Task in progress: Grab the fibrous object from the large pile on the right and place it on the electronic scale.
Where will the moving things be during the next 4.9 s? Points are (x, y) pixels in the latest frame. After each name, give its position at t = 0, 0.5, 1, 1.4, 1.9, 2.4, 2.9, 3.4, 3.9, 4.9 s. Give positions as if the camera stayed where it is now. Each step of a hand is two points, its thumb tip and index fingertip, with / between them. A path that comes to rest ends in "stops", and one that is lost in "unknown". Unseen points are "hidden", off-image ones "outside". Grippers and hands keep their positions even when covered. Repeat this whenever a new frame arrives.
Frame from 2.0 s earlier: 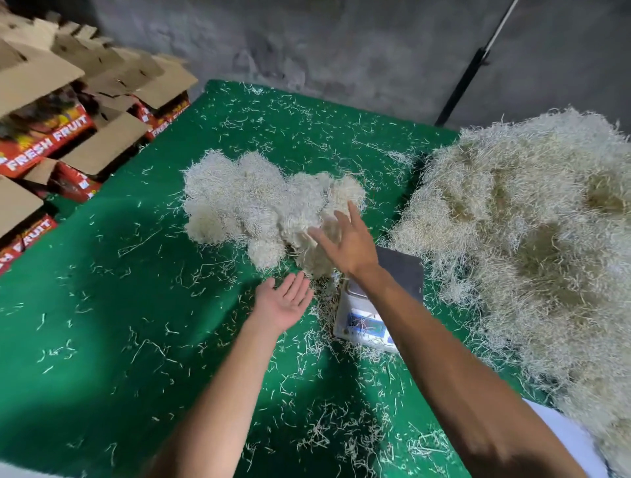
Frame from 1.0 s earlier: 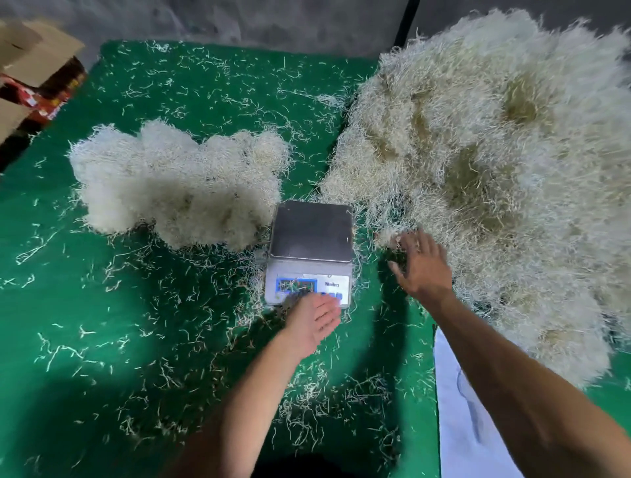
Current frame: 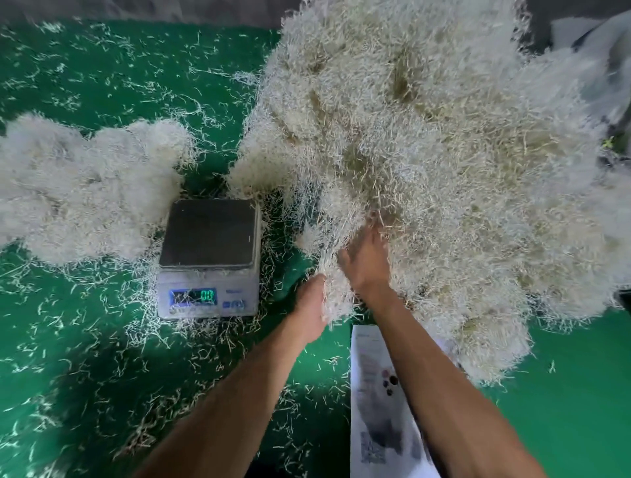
clump of pale shredded fibers: (337, 291) (317, 303) (301, 317) (298, 320) (275, 304) (250, 316) (279, 314) (301, 315) (288, 291) (211, 265)
left hand: (324, 273)/(325, 279) (302, 281)/(305, 291) (292, 287)/(289, 290) (301, 267)/(314, 275) (266, 276)/(280, 273) (279, 270)/(275, 281) (254, 281)/(276, 286) (289, 319)/(277, 290) (283, 256)/(289, 267) (186, 278)/(204, 267)
right hand: (347, 248)/(357, 245) (338, 247)/(355, 237) (330, 244)/(336, 244) (301, 269)/(297, 278) (313, 262)/(308, 282) (321, 302)/(321, 244) (295, 276)/(290, 262) (351, 271)/(353, 259) (309, 257)/(303, 268) (347, 266)/(340, 264)

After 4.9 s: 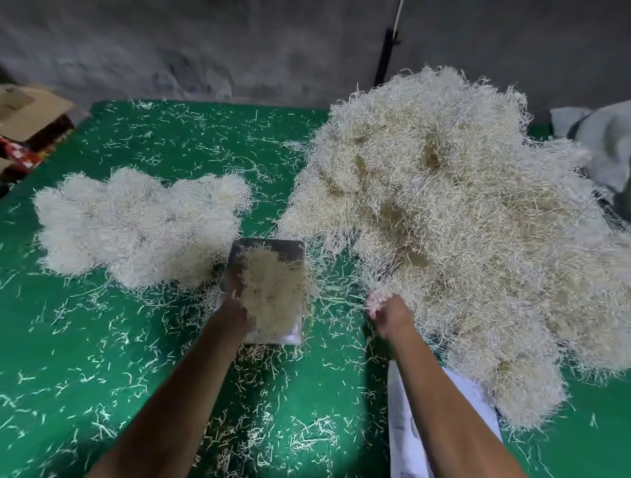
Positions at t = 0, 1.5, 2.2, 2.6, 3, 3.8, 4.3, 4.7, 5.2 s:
clump of pale shredded fibers: (272, 291) (248, 276) (248, 276) (252, 274) (253, 270) (248, 282) (250, 273) stops
left hand: (252, 300)/(265, 292) (166, 276)/(197, 295) (149, 288)/(197, 296) (209, 245)/(212, 249) (248, 249)/(221, 246) (246, 259)/(253, 260) (211, 276)/(214, 252) (177, 285)/(194, 296) (170, 290)/(192, 301)
right hand: (384, 303)/(376, 302) (300, 270)/(320, 269) (288, 284)/(329, 276) (277, 273)/(301, 261) (256, 250)/(267, 262) (253, 251)/(266, 253) (296, 250)/(311, 249) (308, 283)/(325, 281) (305, 280)/(322, 276)

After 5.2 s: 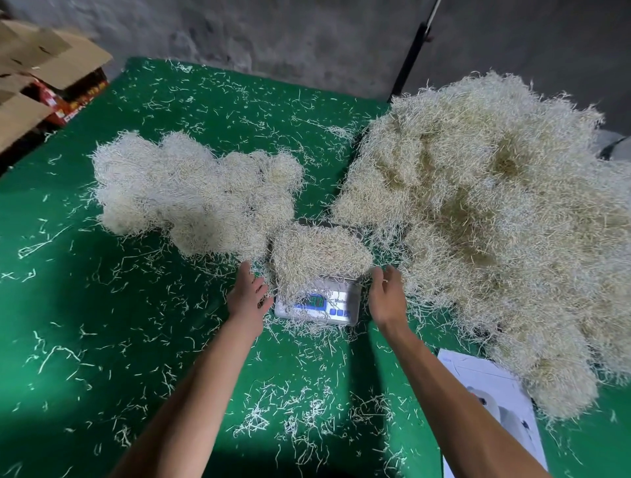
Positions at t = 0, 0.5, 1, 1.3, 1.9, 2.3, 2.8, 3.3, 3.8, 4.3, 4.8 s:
clump of pale shredded fibers: (317, 256) (306, 252) (297, 241) (319, 252) (321, 263) (322, 241) (322, 244) (317, 246) (313, 244) (311, 243) (345, 261)
left hand: (246, 262)/(256, 275) (276, 236)/(273, 237) (296, 225)/(273, 231) (325, 241)/(328, 250) (325, 246)/(328, 254) (278, 263)/(292, 214) (285, 240)/(286, 246) (255, 248)/(258, 246) (272, 227)/(269, 226) (320, 235)/(281, 233) (362, 250)/(335, 248)
right hand: (376, 266)/(386, 264) (332, 235)/(331, 240) (310, 240)/(308, 246) (345, 243)/(340, 248) (338, 244)/(333, 250) (358, 234)/(354, 240) (366, 247)/(357, 253) (363, 250)/(377, 245) (352, 219)/(360, 224) (327, 238)/(319, 245) (364, 242)/(361, 244)

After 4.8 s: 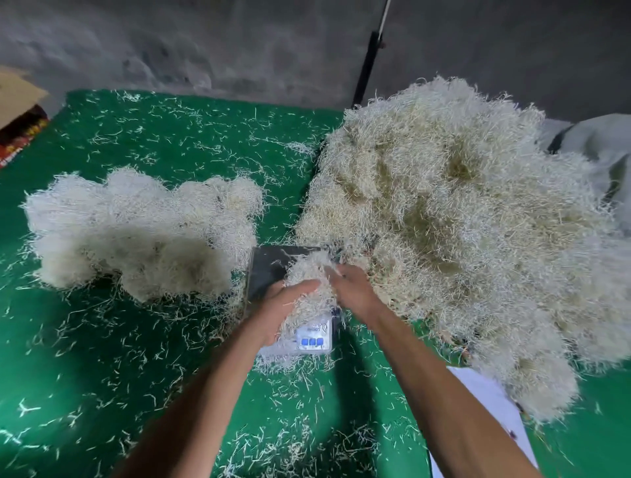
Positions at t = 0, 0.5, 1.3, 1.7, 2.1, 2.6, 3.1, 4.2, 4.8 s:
clump of pale shredded fibers: (310, 288) (312, 290) (285, 271) (287, 250) (288, 270) (284, 271) (284, 271) (238, 293) (280, 260)
left hand: (321, 279)/(298, 274) (309, 278)/(304, 274) (299, 257)/(267, 249) (282, 258)/(267, 251) (261, 275)/(252, 278) (227, 272)/(225, 276) (228, 258)/(235, 270) (239, 287)/(264, 292) (277, 245)/(304, 256)
right hand: (327, 265)/(326, 266) (377, 257)/(378, 260) (311, 275)/(302, 248) (302, 257)/(315, 240) (325, 279)/(329, 256) (345, 256)/(343, 253) (345, 261)/(341, 265) (235, 288)/(227, 284) (269, 243)/(276, 211)

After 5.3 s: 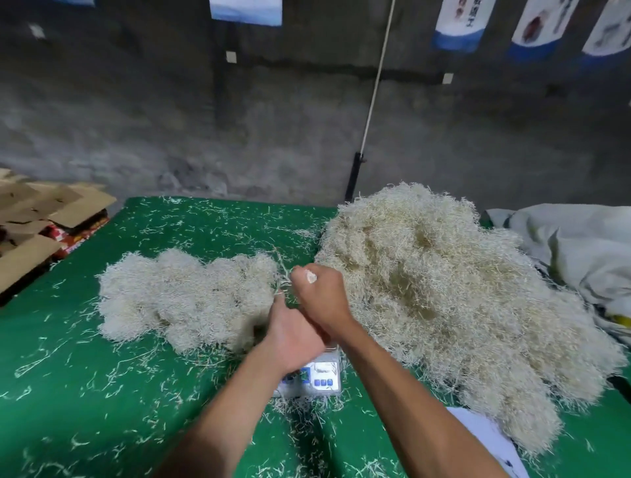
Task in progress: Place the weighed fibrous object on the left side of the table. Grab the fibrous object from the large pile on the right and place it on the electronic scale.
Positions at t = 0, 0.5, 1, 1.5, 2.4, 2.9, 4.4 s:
clump of pale shredded fibers: (306, 283) (250, 213) hidden hidden hidden hidden hidden
clump of pale shredded fibers: hidden hidden hidden (378, 327) (381, 366) (378, 432) outside
right hand: (295, 273)/(294, 290) (242, 228)/(245, 217) (311, 313)/(311, 313) (372, 355)/(374, 341) (383, 380)/(382, 368) (401, 392)/(398, 379) (276, 411)/(286, 397)

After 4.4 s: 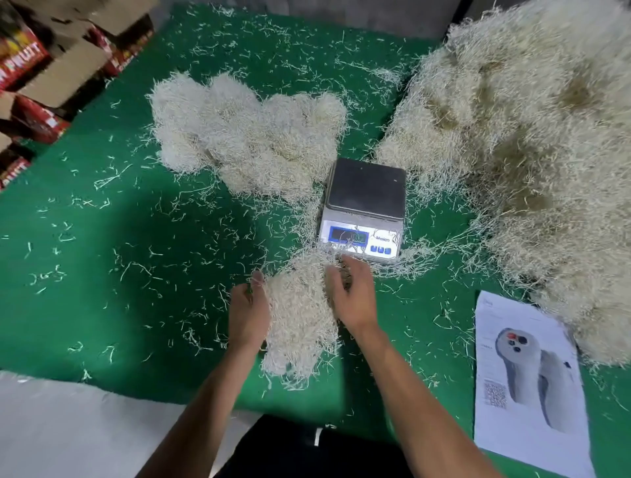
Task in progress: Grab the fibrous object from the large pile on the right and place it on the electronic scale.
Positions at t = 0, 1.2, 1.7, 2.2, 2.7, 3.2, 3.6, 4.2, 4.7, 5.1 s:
clump of pale shredded fibers: (299, 315) (370, 226) (380, 214) (353, 161) (369, 172) (386, 162) (383, 156) (374, 175) stops
left hand: (256, 272)/(267, 299) (374, 174)/(357, 188) (389, 182)/(361, 185) (345, 156)/(313, 157) (370, 176)/(350, 179) (382, 142)/(343, 158) (348, 152)/(320, 153) (331, 172)/(329, 179) (322, 283)/(330, 268) (323, 302)/(335, 283)
right hand: (331, 266)/(342, 256) (434, 163)/(417, 179) (473, 128)/(456, 141) (446, 217)/(464, 225) (466, 200)/(463, 218) (407, 162)/(401, 161) (431, 122)/(448, 140) (444, 185)/(430, 198) (374, 293)/(388, 276) (364, 316)/(376, 298)

